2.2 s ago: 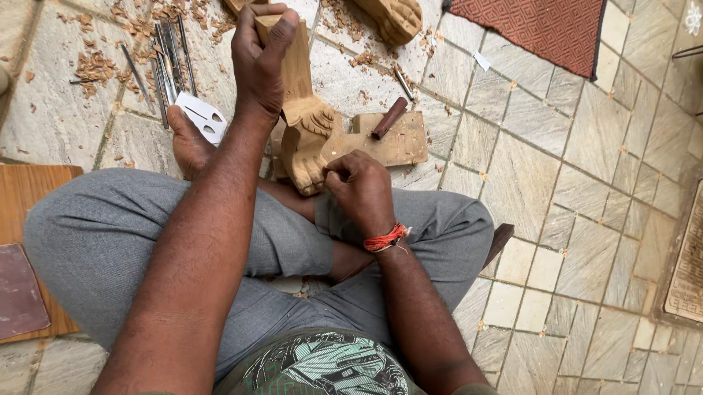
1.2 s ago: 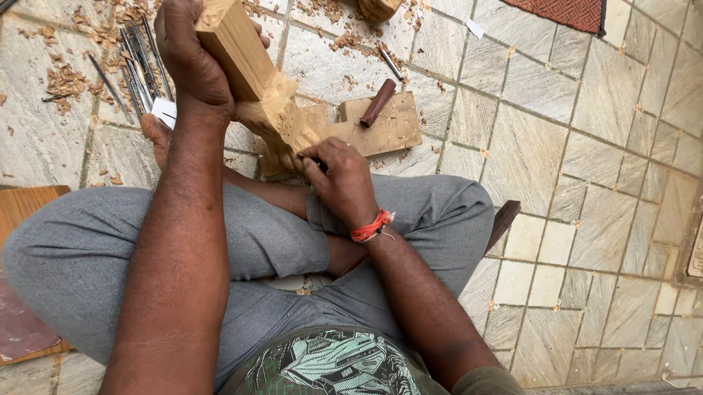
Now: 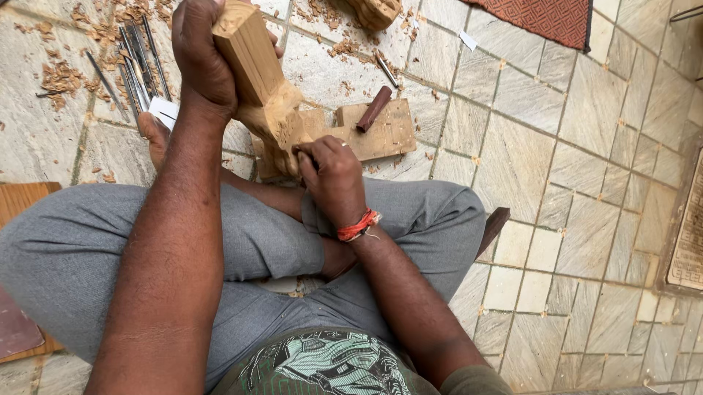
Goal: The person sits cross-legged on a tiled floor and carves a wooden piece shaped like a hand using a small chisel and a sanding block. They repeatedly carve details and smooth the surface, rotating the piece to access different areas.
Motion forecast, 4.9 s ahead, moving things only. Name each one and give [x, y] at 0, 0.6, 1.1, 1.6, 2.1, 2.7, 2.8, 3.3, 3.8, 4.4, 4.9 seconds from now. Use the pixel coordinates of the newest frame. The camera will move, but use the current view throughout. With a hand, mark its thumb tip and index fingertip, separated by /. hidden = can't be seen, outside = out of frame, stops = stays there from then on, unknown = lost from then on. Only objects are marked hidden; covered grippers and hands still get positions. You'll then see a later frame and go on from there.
carved wooden paw-shaped leg: [267, 101] [265, 107] [266, 111] [258, 115] [274, 127] [251, 153] [245, 130] [271, 105] stops
rolled maroon sandpaper: [373, 109] [373, 109] [373, 109] [373, 109] [373, 109] [365, 126] [357, 128] [320, 169] [315, 161] stops
small dark sandpaper scrap: [297, 150] [307, 162] [312, 162] [324, 169] hidden hidden hidden hidden [374, 179] hidden hidden
left hand: outside/[247, 4] [214, 8]/[246, 15] [217, 14]/[247, 23] [213, 15]/[239, 19] [232, 60]/[248, 45] [186, 103]/[108, 79] [218, 80]/[139, 61] [254, 25]/[229, 14] [260, 27]/[235, 17] [253, 27]/[228, 13] [253, 27]/[236, 21]
right hand: [303, 152]/[302, 147] [313, 161]/[312, 158] [315, 161]/[318, 159] [329, 167]/[331, 164] [388, 108]/[398, 110] [379, 118]/[365, 106] [366, 126]/[356, 115] [321, 172]/[326, 155] [317, 169]/[319, 151] [322, 162]/[323, 147] [321, 168]/[320, 147]

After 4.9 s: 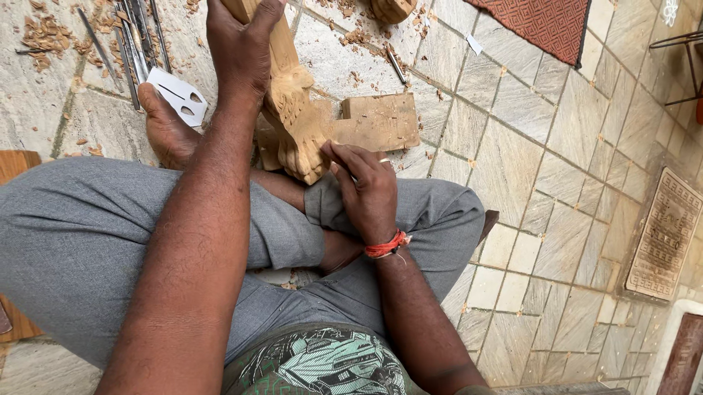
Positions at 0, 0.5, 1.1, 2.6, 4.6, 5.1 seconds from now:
carved wooden paw-shaped leg: [287, 88] [287, 97] [296, 97] hidden [303, 98] [300, 96]
left hand: [275, 2]/outside [274, 11]/[260, 11] [288, 18]/[276, 24] unknown
right hand: [332, 162]/[333, 140] [333, 161]/[331, 141] [332, 161]/[349, 140] [335, 146]/[340, 153] [328, 147]/[342, 156] [340, 154]/[350, 161]

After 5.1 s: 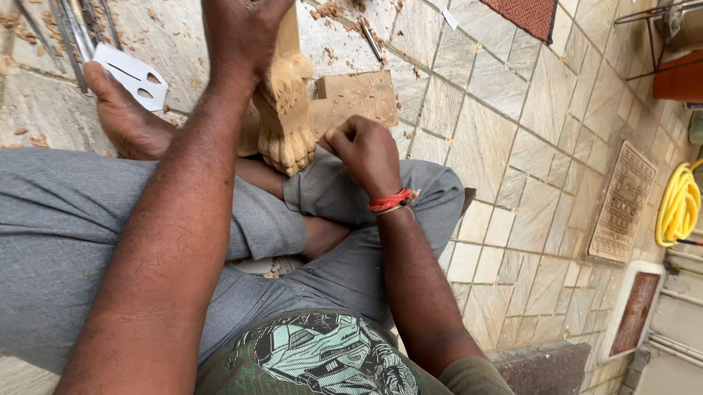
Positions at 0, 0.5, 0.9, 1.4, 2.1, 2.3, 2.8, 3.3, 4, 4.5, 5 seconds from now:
carved wooden paw-shaped leg: [285, 77] [285, 77] [281, 73] [265, 75] [261, 71] [266, 75] [273, 73] [280, 73] [277, 77] [288, 124] [289, 116]
rolled maroon sandpaper: [327, 144] [320, 142] [327, 144] [326, 138] [316, 140] [323, 141] [318, 124] [313, 126] [333, 145] [349, 144] [320, 141]
left hand: outside outside outside outside outside outside outside outside outside [243, 94]/[211, 85] [250, 133]/[266, 82]
right hand: [327, 138]/[337, 145] [320, 133]/[332, 141] [326, 138]/[336, 146] [328, 119]/[325, 127] [316, 128]/[323, 140] [324, 130]/[329, 139] [320, 126]/[331, 133] [311, 127]/[323, 134] [335, 146]/[336, 150] [351, 152]/[352, 138] [321, 147]/[328, 135]

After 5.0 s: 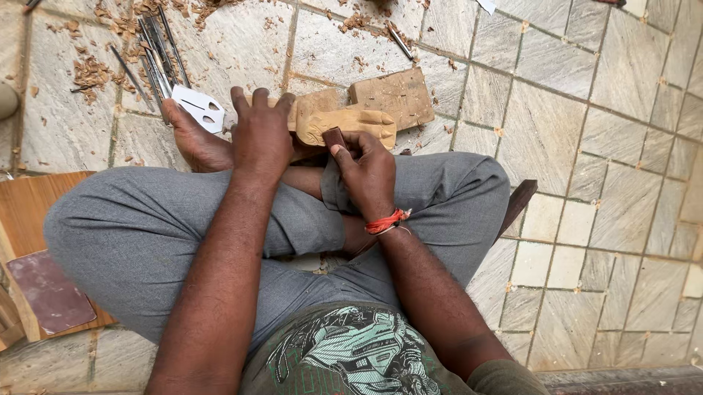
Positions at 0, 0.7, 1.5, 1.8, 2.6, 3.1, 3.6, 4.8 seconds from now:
carved wooden paw-shaped leg: [311, 124] [298, 126] [300, 128] [307, 131] [304, 135] [304, 136] [290, 125] [309, 128]
rolled maroon sandpaper: [335, 140] [305, 117] [301, 117] [324, 143] [310, 139] [302, 148] [286, 138] [327, 122]
left hand: [279, 142]/[289, 97] [278, 125]/[285, 104] [281, 124]/[286, 107] [280, 120]/[282, 105] [281, 124]/[283, 104] [275, 126]/[276, 110] [273, 118]/[278, 104] [281, 124]/[271, 107]
right hand: [335, 146]/[342, 135] [313, 125]/[317, 112] [310, 122]/[312, 109] [325, 148]/[333, 142] [309, 141]/[311, 132] [306, 146]/[300, 137] [295, 138]/[289, 131] [327, 125]/[330, 114]

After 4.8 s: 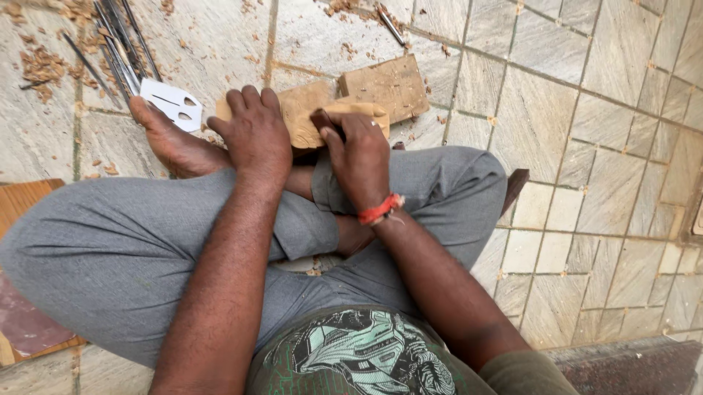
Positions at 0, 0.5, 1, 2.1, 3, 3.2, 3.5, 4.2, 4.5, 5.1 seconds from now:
carved wooden paw-shaped leg: [302, 123] [306, 124] [302, 113] [304, 117] [303, 111] [305, 115] [302, 112] [305, 110] [307, 110] [307, 104]
rolled maroon sandpaper: [323, 121] [332, 123] [329, 95] [332, 115] [320, 94] [339, 110] [323, 86] [332, 91] [340, 106] [339, 74]
right hand: [323, 124]/[326, 111] [331, 126]/[341, 118] [333, 107]/[336, 96] [330, 118]/[332, 107] [329, 107]/[331, 96] [337, 112]/[342, 103] [331, 96]/[335, 84] [336, 99]/[343, 89] [340, 108]/[347, 99] [344, 85]/[352, 73]

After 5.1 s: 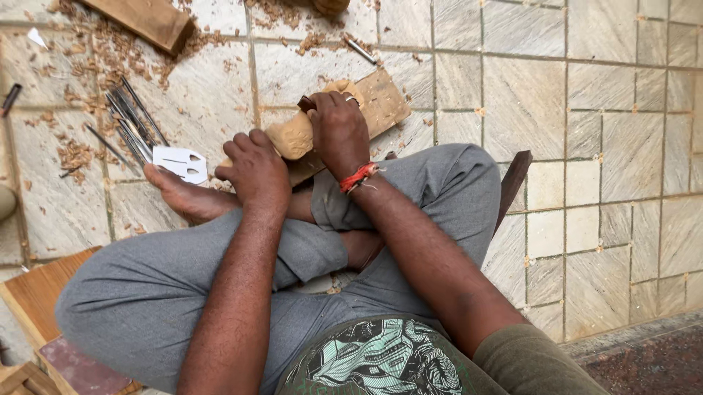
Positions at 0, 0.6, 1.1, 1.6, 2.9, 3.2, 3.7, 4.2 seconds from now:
carved wooden paw-shaped leg: [290, 136] [288, 141] [301, 140] [301, 140] [304, 132] [311, 131] [308, 135] [310, 138]
rolled maroon sandpaper: [306, 104] [298, 123] [323, 102] [315, 107] [307, 89] [322, 69] [323, 118] [309, 103]
left hand: [270, 159]/[250, 142] [276, 162]/[251, 146] [281, 166]/[253, 148] [281, 167]/[253, 148] [294, 163]/[268, 148] stops
right hand: [314, 113]/[318, 100] [309, 122]/[308, 112] [320, 116]/[320, 109] [316, 115]/[314, 108] [305, 100]/[306, 95] [322, 83]/[321, 79] [319, 103]/[318, 98] [309, 112]/[314, 109]

